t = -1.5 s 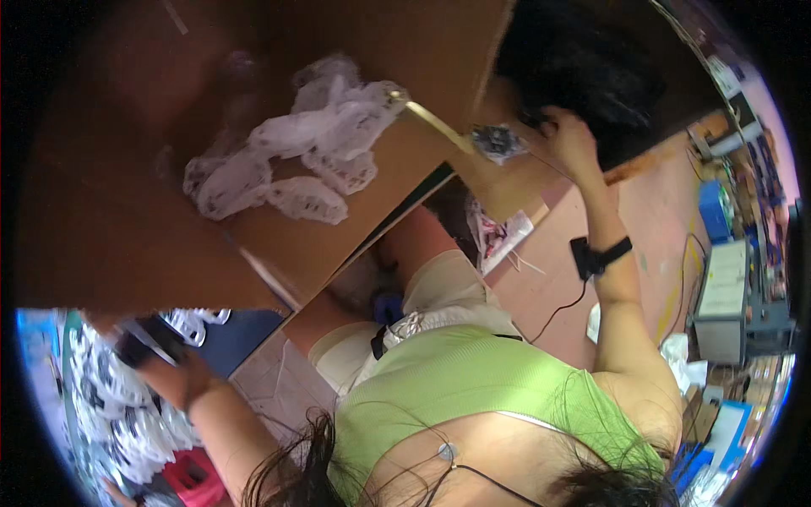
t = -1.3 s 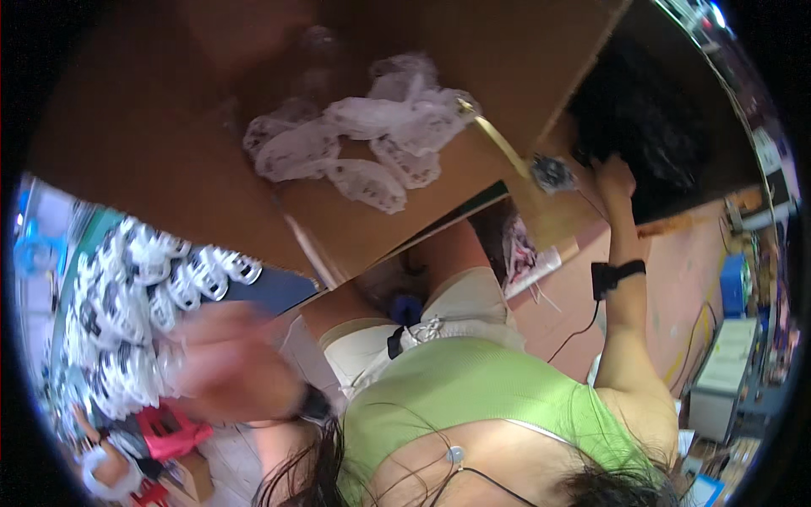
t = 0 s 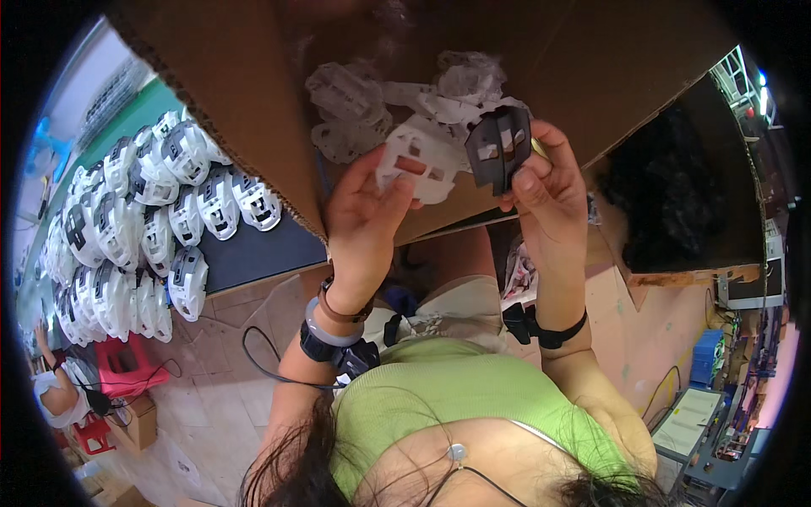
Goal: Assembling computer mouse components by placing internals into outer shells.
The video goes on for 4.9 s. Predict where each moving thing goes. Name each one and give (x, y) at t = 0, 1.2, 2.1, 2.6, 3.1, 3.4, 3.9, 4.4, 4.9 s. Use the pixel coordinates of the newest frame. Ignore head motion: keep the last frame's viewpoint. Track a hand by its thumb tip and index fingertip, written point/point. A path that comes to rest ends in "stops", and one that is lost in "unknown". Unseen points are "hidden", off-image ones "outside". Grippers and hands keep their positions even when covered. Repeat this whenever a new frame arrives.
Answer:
translucent white mouse frame: (421, 160) (465, 176) (195, 168) hidden hidden hidden hidden (212, 89) (212, 89)
black mouse button cover: (498, 147) (468, 173) (146, 142) hidden hidden hidden hidden hidden hidden
translucent white mouse frame: hidden hidden hidden hidden (509, 185) (481, 164) (491, 176) (448, 198) (464, 201)
black mouse button cover: hidden hidden hidden hidden hidden hidden (605, 214) (496, 202) (496, 217)
left hand: (407, 184)/(395, 146) (448, 192)/(439, 145) (172, 213)/(163, 182) (222, 25)/(207, 32) (493, 198)/(534, 159) (501, 211)/(482, 150) (491, 211)/(480, 150) (458, 229)/(445, 163) (489, 257)/(460, 169)
right hand: (520, 166)/(515, 134) (485, 206)/(481, 154) (520, 116)/(519, 100) (535, 114)/(539, 99) (525, 212)/(536, 179) (624, 196)/(629, 185) (612, 226)/(616, 194) (516, 204)/(494, 169) (511, 223)/(525, 179)

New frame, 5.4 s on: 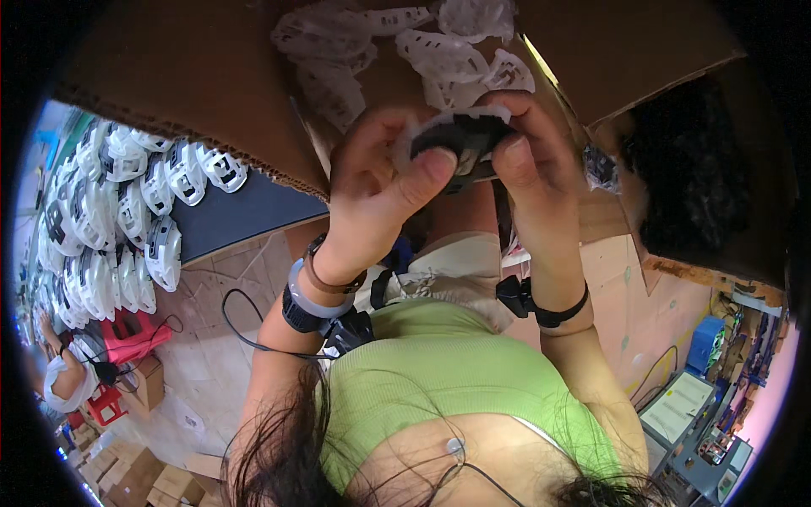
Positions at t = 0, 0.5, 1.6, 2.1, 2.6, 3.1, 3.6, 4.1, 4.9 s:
translucent white mouse frame: (444, 129) (453, 149) (444, 166) (447, 145) (170, 99) (157, 96) (140, 93) (121, 90) (121, 90)
black mouse button cover: (461, 144) (453, 188) (440, 178) (446, 135) (141, 72) hidden hidden hidden hidden
translucent white mouse frame: (511, 74) (511, 74) (511, 74) (511, 74) (511, 74) (511, 74) (519, 74) (549, 149) (415, 138)
black mouse button cover: hidden hidden hidden hidden hidden hidden hidden (571, 190) (465, 150)
left hand: (445, 167)/(431, 115) (421, 202)/(427, 128) (412, 165)/(411, 134) (425, 163)/(417, 115) (132, 115)/(152, 88) (169, 69)/(182, 55) (515, 132)/(518, 99) (555, 162)/(560, 132) (454, 230)/(435, 95)
right hand: (509, 135)/(489, 105) (509, 204)/(486, 135) (441, 209)/(469, 134) (448, 174)/(486, 113) (517, 230)/(516, 163) (535, 233)/(539, 201) (620, 142)/(629, 144) (605, 194)/(605, 164) (500, 135)/(512, 107)

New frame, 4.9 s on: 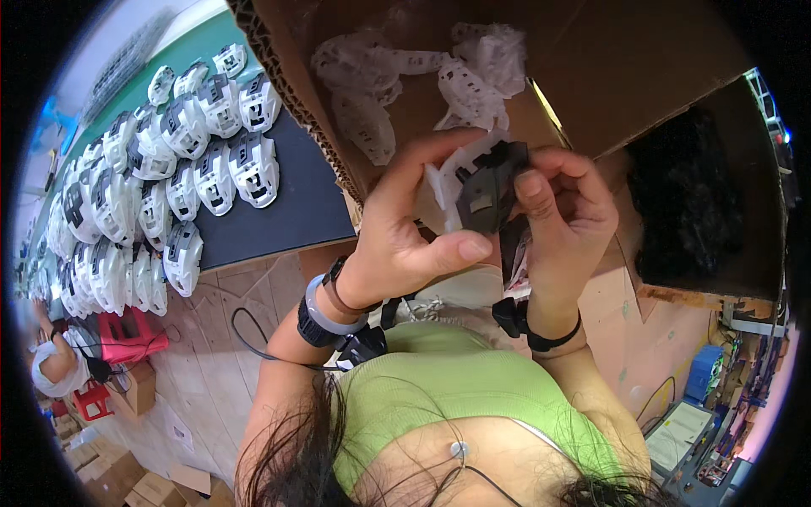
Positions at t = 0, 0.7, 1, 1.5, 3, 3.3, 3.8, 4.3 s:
translucent white mouse frame: (459, 175) (467, 194) (480, 176) (486, 198) (362, 296) (229, 53) hidden hidden
black mouse button cover: (492, 188) (480, 201) (479, 194) (484, 216) (316, 279) (225, 22) hidden hidden
translucent white mouse frame: (365, 128) (365, 128) (365, 128) (365, 128) (365, 128) (365, 128) (365, 128) (355, 107)
left hand: (485, 250)/(471, 140) (462, 220)/(468, 169) (471, 184)/(484, 159) (463, 216)/(458, 167) (283, 286)/(298, 213) (192, 32)/(202, 25) (320, 257)/(326, 233) (408, 155)/(362, 112)
right hand: (521, 176)/(530, 153) (498, 202)/(525, 176) (495, 203)/(498, 170) (494, 245)/(512, 188) (517, 292)/(514, 206) (484, 260)/(483, 215) (572, 239)/(570, 216) (633, 199)/(639, 191)

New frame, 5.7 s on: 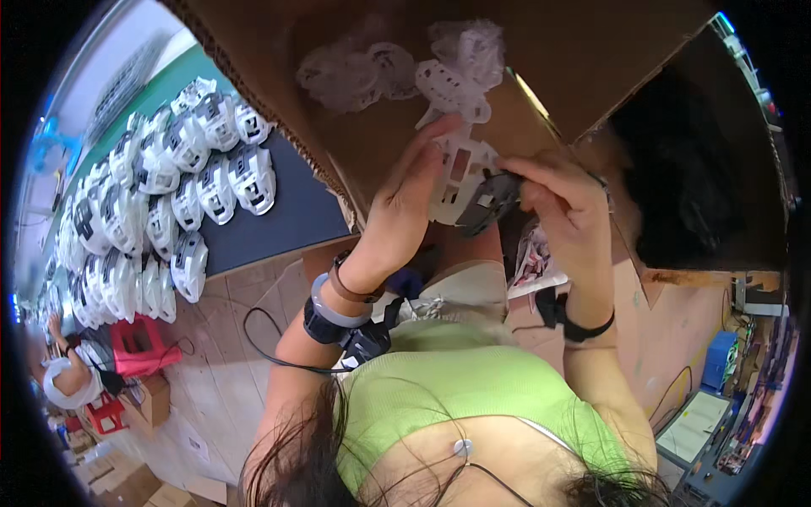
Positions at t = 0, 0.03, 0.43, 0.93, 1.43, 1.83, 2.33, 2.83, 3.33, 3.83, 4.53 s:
translucent white mouse frame: (461, 177) (450, 177) (444, 157) (449, 164) (444, 154) (438, 202) (267, 59) hidden hidden hidden hidden
black mouse button cover: (490, 203) (483, 203) (466, 179) (453, 177) (445, 146) (441, 177) (267, 36) hidden hidden hidden hidden
translucent white mouse frame: (452, 90) (452, 90) (452, 90) (452, 90) (452, 90) (452, 90) (452, 90) (452, 90) (438, 102) (400, 85) (464, 135)
black mouse button cover: hidden hidden hidden hidden hidden hidden hidden hidden hidden (678, 167) (490, 157)
left hand: (437, 150)/(448, 118) (428, 152)/(440, 116) (445, 182)/(445, 136) (433, 179)/(442, 145) (429, 186)/(411, 149) (422, 221)/(419, 195) (254, 38)/(250, 51) (277, 233)/(272, 232) (444, 138)/(448, 111) (420, 128)/(400, 101) (484, 202)/(457, 121)
right hand: (522, 189)/(506, 160) (518, 186)/(498, 156) (494, 162)/(498, 124) (460, 176)/(479, 113) (455, 187)/(476, 124) (448, 214)/(470, 150) (481, 247)/(484, 202) (628, 174)/(633, 165) (643, 172)/(647, 159) (683, 185)/(691, 180) (524, 158)/(523, 132)

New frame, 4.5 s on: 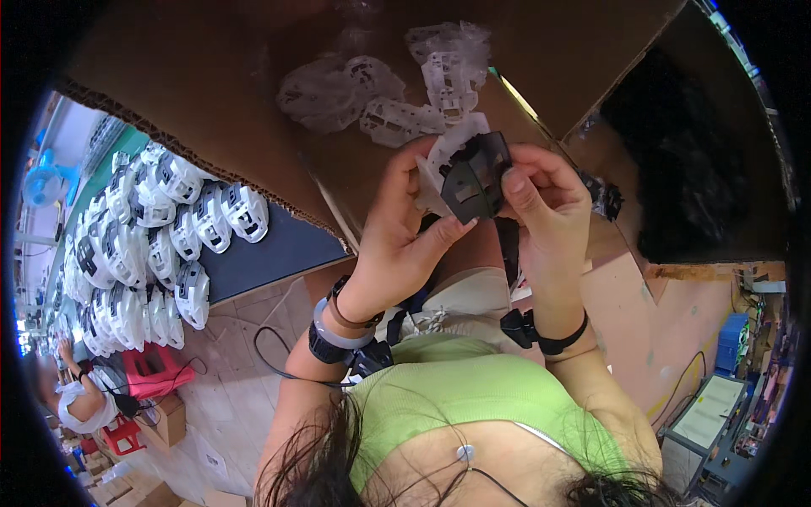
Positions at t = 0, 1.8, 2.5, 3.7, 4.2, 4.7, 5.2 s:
translucent white mouse frame: (446, 158) (213, 134) hidden hidden hidden hidden hidden
black mouse button cover: (476, 176) (178, 119) hidden hidden hidden hidden hidden
translucent white mouse frame: (399, 122) (399, 122) (399, 122) (440, 186) (453, 175) (449, 195) (456, 165)
black mouse button cover: (611, 202) (611, 202) (611, 206) (531, 163) (485, 169) (476, 187) (451, 158)
left hand: (473, 224)/(441, 141) (195, 167)/(184, 150) (139, 199)/(118, 203) (459, 228)/(444, 189) (447, 216)/(454, 193) (450, 210)/(455, 197) (439, 188)/(426, 138)
right hand: (512, 176)/(510, 146) (512, 230)/(514, 184) (615, 192)/(625, 203) (494, 195)/(532, 162) (444, 230)/(497, 166) (424, 255)/(508, 149) (464, 199)/(488, 143)

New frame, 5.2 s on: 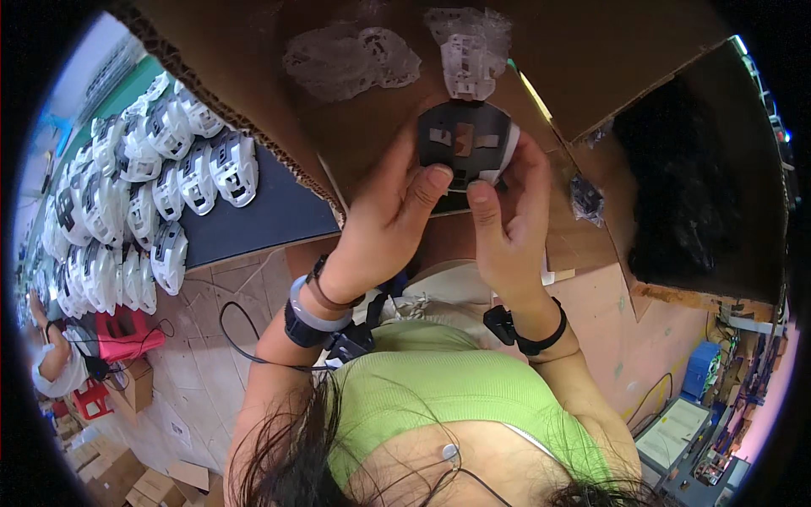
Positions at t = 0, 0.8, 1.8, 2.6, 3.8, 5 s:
translucent white mouse frame: (471, 147) (175, 66) hidden hidden hidden hidden
black mouse button cover: (464, 139) (126, 61) hidden hidden hidden hidden
translucent white mouse frame: (468, 67) (468, 67) (473, 77) (451, 137) (498, 122) (490, 157)
black mouse button cover: hidden hidden (671, 270) (648, 248) (546, 144) (531, 152)
left hand: (449, 170)/(440, 115) (147, 88)/(155, 77) (441, 173)/(450, 135) (422, 123)/(433, 108) (480, 163)/(471, 114) (463, 161)/(458, 119)
right hand: (473, 185)/(503, 131) (541, 216)/(548, 182) (466, 107)/(473, 93) (647, 219)/(652, 211) (529, 155)/(540, 127) (495, 189)/(496, 140)

